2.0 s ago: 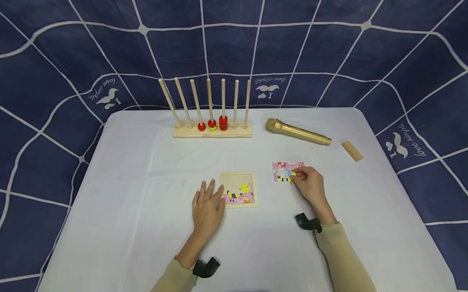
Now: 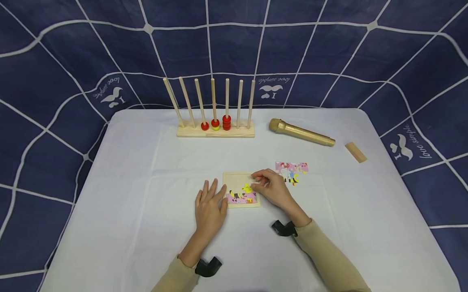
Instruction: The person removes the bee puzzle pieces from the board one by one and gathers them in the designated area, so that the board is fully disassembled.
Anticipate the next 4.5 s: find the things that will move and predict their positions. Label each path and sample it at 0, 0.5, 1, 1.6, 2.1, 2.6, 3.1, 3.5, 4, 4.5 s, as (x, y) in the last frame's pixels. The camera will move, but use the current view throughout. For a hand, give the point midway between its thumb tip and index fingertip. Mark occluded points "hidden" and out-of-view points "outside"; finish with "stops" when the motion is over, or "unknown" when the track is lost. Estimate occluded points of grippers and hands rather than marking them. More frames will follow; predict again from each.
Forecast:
yellow flower puzzle piece: (249, 188) (249, 188) (249, 188) (250, 188) (252, 185) (295, 173) (303, 176) stops
right hand: (250, 183) (248, 188) (250, 190) (251, 187) (254, 182) (298, 171) (308, 173) stops

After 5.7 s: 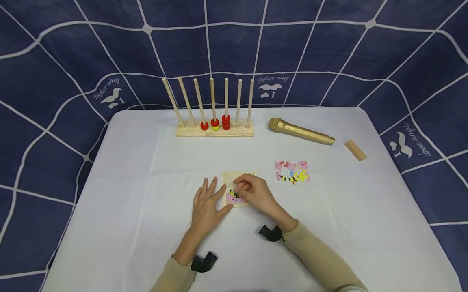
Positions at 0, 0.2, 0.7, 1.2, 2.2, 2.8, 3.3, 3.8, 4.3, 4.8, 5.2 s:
pink corner puzzle piece with bee stripes: (230, 198) (230, 198) (230, 197) (231, 197) (230, 198) (242, 189) (282, 181) (284, 186) stops
right hand: (232, 189) (230, 192) (229, 197) (229, 198) (228, 196) (239, 186) (282, 178) (285, 184) stops

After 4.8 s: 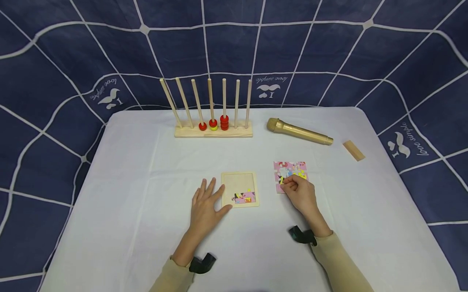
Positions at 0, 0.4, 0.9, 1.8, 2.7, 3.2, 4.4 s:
pink edge puzzle piece with black markings: (239, 199) (239, 199) (239, 199) (239, 199) (239, 197) (239, 198) (259, 190)
right hand: (282, 187) (282, 187) (282, 187) (256, 189) (236, 198) (239, 201) (261, 188)

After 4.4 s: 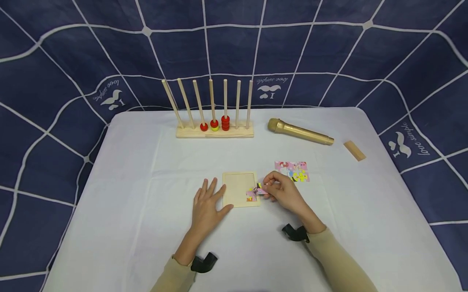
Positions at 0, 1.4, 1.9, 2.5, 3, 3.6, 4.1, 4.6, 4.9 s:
pink edge puzzle piece with black markings: (260, 190) (294, 187) stops
right hand: (262, 188) (297, 186) (297, 187) (297, 186) (289, 182) (249, 191) (251, 199) stops

